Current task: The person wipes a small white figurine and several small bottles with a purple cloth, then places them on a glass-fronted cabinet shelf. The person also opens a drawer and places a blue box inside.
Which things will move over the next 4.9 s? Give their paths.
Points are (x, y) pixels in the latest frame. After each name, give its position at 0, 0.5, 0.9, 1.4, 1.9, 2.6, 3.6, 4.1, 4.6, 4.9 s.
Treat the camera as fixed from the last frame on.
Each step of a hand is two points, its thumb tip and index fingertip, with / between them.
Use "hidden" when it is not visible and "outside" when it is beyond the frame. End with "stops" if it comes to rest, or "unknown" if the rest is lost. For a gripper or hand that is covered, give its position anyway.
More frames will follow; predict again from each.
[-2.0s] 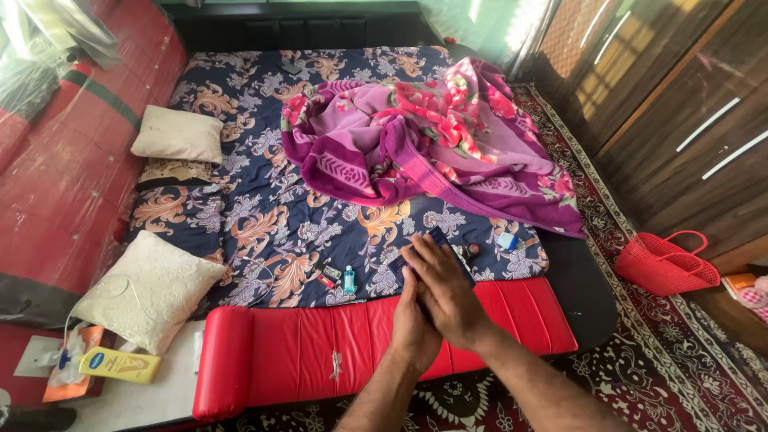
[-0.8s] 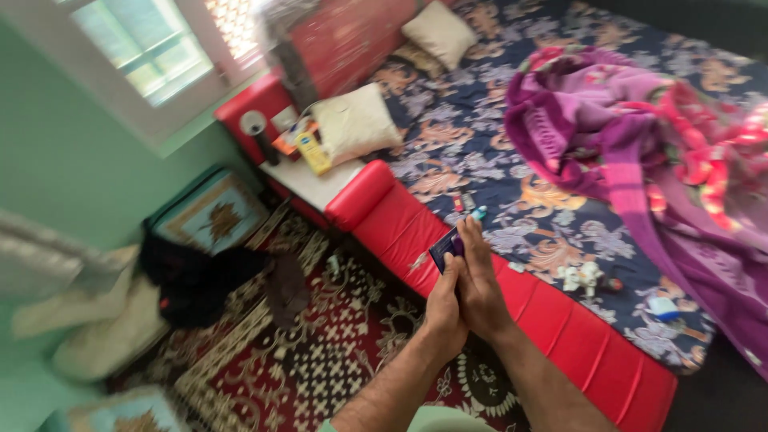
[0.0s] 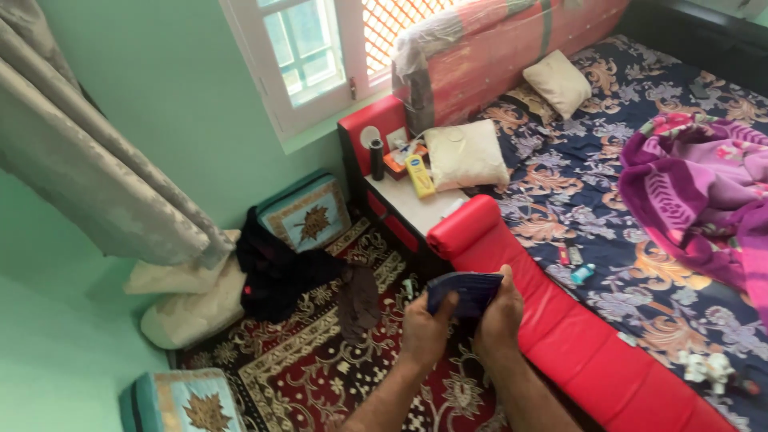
flat blue box: (463, 293) (389, 244) (386, 207) (368, 205) (376, 239) (387, 241) (399, 253) (408, 264) (431, 242) (432, 231)
purple cloth: (509, 283) (425, 259) (376, 241) (387, 241) (400, 253) (357, 302) (391, 277) (393, 283) (416, 259) (418, 258)
red and black drawer front: (392, 223) (392, 223) (392, 223) (392, 223) (413, 244) (387, 268) stops
left hand: (456, 295)/(461, 296) (384, 256)/(389, 244) (378, 229)/(386, 203) (363, 216)/(369, 208) (374, 244)/(376, 238) (384, 246)/(387, 247) (392, 259)/(398, 252) (394, 273)/(405, 253) (399, 257)/(401, 248) (397, 259)/(400, 250)
right hand: (512, 276)/(489, 281) (443, 238)/(434, 250) (385, 207)/(385, 215) (401, 223)/(395, 234) (410, 236)/(408, 248) (363, 292)/(364, 299) (399, 268)/(401, 266) (405, 271)/(405, 273) (431, 251)/(423, 254) (429, 248)/(425, 249)

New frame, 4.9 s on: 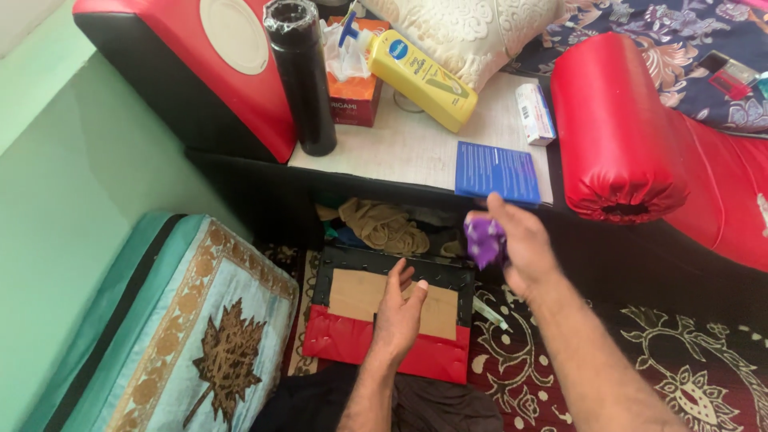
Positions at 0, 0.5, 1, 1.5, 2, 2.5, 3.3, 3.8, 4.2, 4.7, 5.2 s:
purple cloth: (484, 241) (507, 309) outside hidden hidden hidden outside outside outside hidden hidden
left hand: (423, 282)/(402, 257) (426, 338)/(406, 301) outside unknown
right hand: (499, 197)/(478, 209) (526, 262)/(515, 289) outside unknown

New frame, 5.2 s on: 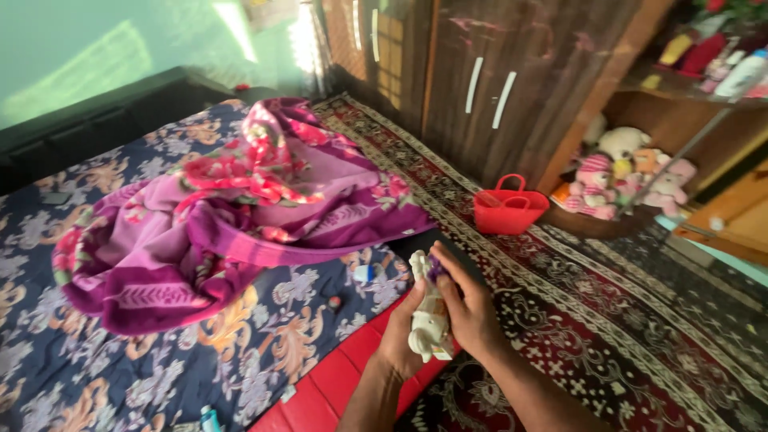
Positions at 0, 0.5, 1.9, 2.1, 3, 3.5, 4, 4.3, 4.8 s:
purple cloth: (434, 269) (554, 261) (575, 264) (573, 257) (542, 290) (557, 280) (580, 299) (602, 252) (530, 276)
white horse figurine: (427, 312) (505, 341) (517, 298) (522, 306) (488, 275) (493, 267) (500, 288) (480, 264) (471, 253)
left hand: (417, 285)/(445, 290) (548, 335)/(557, 296) (551, 257)/(564, 256) (567, 275)/(569, 263) (517, 261)/(521, 247) (507, 252)/(507, 244) (546, 285)/(530, 245) (509, 252)/(500, 238) (504, 242)/(505, 228)
right hand: (441, 277)/(434, 249) (561, 244)/(536, 242) (584, 282)/(567, 269) (578, 280)/(568, 265) (547, 307)/(537, 290) (537, 297)/(552, 262) (561, 303)/(542, 283) (587, 253)/(578, 247) (524, 268)/(520, 231)

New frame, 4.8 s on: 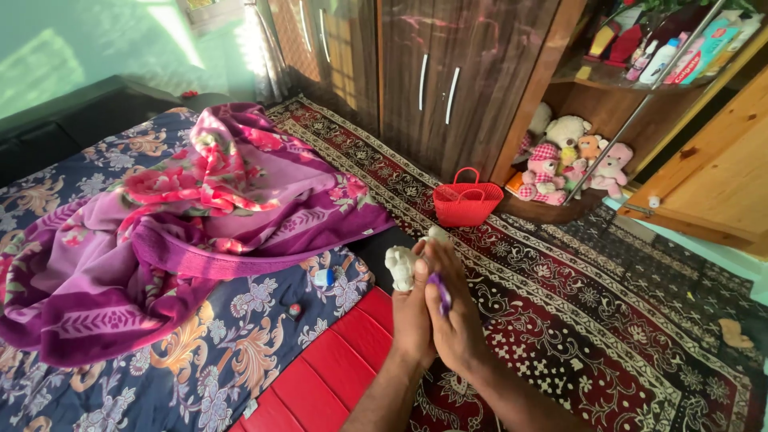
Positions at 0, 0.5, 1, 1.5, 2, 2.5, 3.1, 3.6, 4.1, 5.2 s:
purple cloth: (440, 292) (459, 286) (462, 258) (459, 253) (473, 291) (494, 257) (493, 251) (471, 253) (471, 268) (495, 276)
white horse figurine: (410, 262) (393, 257) (412, 264) (430, 279) (450, 235) (471, 247) (461, 242) (445, 238) (443, 244) (473, 279)
left hand: (414, 259)/(423, 241) (378, 252)/(390, 235) (388, 260)/(413, 244) (407, 264)/(427, 268) (461, 260)/(438, 232) (474, 282)/(466, 233) (468, 280)/(458, 226) (451, 272)/(441, 220) (447, 274)/(439, 227) (470, 310)/(474, 257)
right hand: (432, 284)/(432, 246) (466, 273)/(442, 258) (463, 256)/(457, 242) (491, 257)/(446, 257) (463, 300)/(473, 250) (490, 252)/(488, 233) (486, 249)/(491, 245) (473, 253)/(469, 246) (466, 270)/(468, 262) (500, 260)/(503, 254)

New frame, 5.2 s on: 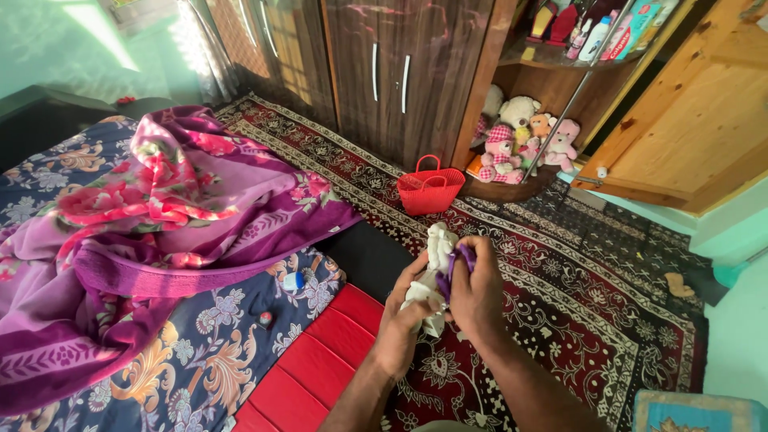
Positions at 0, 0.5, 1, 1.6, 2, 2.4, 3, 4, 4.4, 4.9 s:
purple cloth: (456, 269) (449, 274) (461, 291) hidden hidden hidden (448, 277) (448, 286) (449, 292) (455, 308)
white horse figurine: (432, 276) (424, 284) (435, 296) (437, 304) (443, 302) (450, 297) (416, 257) (415, 251) (416, 258) (426, 260)
left hand: (431, 309)/(432, 253) (422, 317)/(426, 262) (422, 324)/(434, 269) (429, 333)/(432, 261) (426, 312)/(424, 268) (445, 320)/(441, 291) (420, 282)/(413, 265) (414, 271)/(412, 260) (396, 261)/(410, 267) (392, 264)/(394, 269)
right hand: (459, 253)/(461, 247) (459, 270)/(443, 274) (469, 270)/(447, 268) (458, 273)/(439, 285) (476, 272)/(452, 278) (487, 272)/(467, 279) (449, 294)/(437, 262) (437, 292)/(442, 283) (428, 299)/(439, 290) (449, 295)/(443, 272)

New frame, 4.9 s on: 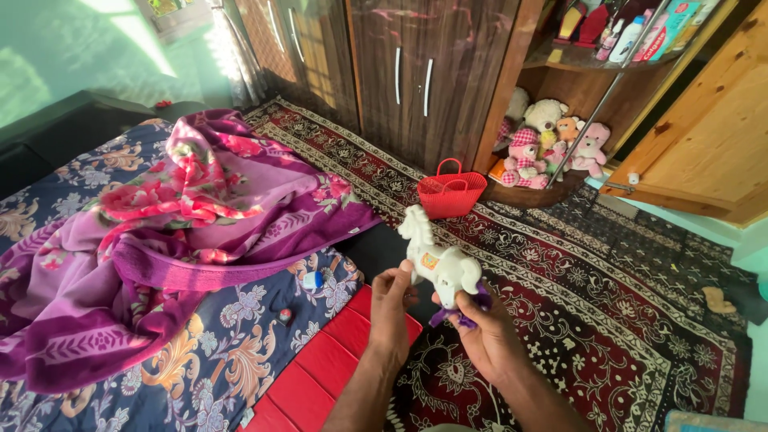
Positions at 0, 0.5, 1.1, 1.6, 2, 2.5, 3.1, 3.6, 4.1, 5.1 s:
purple cloth: (466, 308) (500, 268) (442, 260) (529, 306) (603, 286) (708, 290) (719, 177) (660, 130) (653, 90) (642, 34)
white horse figurine: (437, 260) (410, 262) (407, 254) (489, 277) (573, 276) (653, 274) (684, 178) (635, 139) (645, 112) (607, 54)
left hand: (403, 264)/(405, 269) (406, 260)/(407, 252) (407, 264)/(410, 252) (502, 298)/(493, 265) (586, 302)/(570, 265) (675, 301)/(651, 264) (704, 186)/(689, 170) (657, 148)/(650, 144) (662, 119)/(635, 97) (625, 57)/(608, 48)
right hand: (460, 296)/(454, 273) (489, 272)/(496, 265) (427, 289)/(422, 254) (518, 300)/(523, 283) (591, 340)/(610, 305) (695, 333)/(712, 302) (710, 225)/(728, 184) (670, 142)/(667, 126) (678, 93)/(657, 94) (647, 38)/(642, 29)

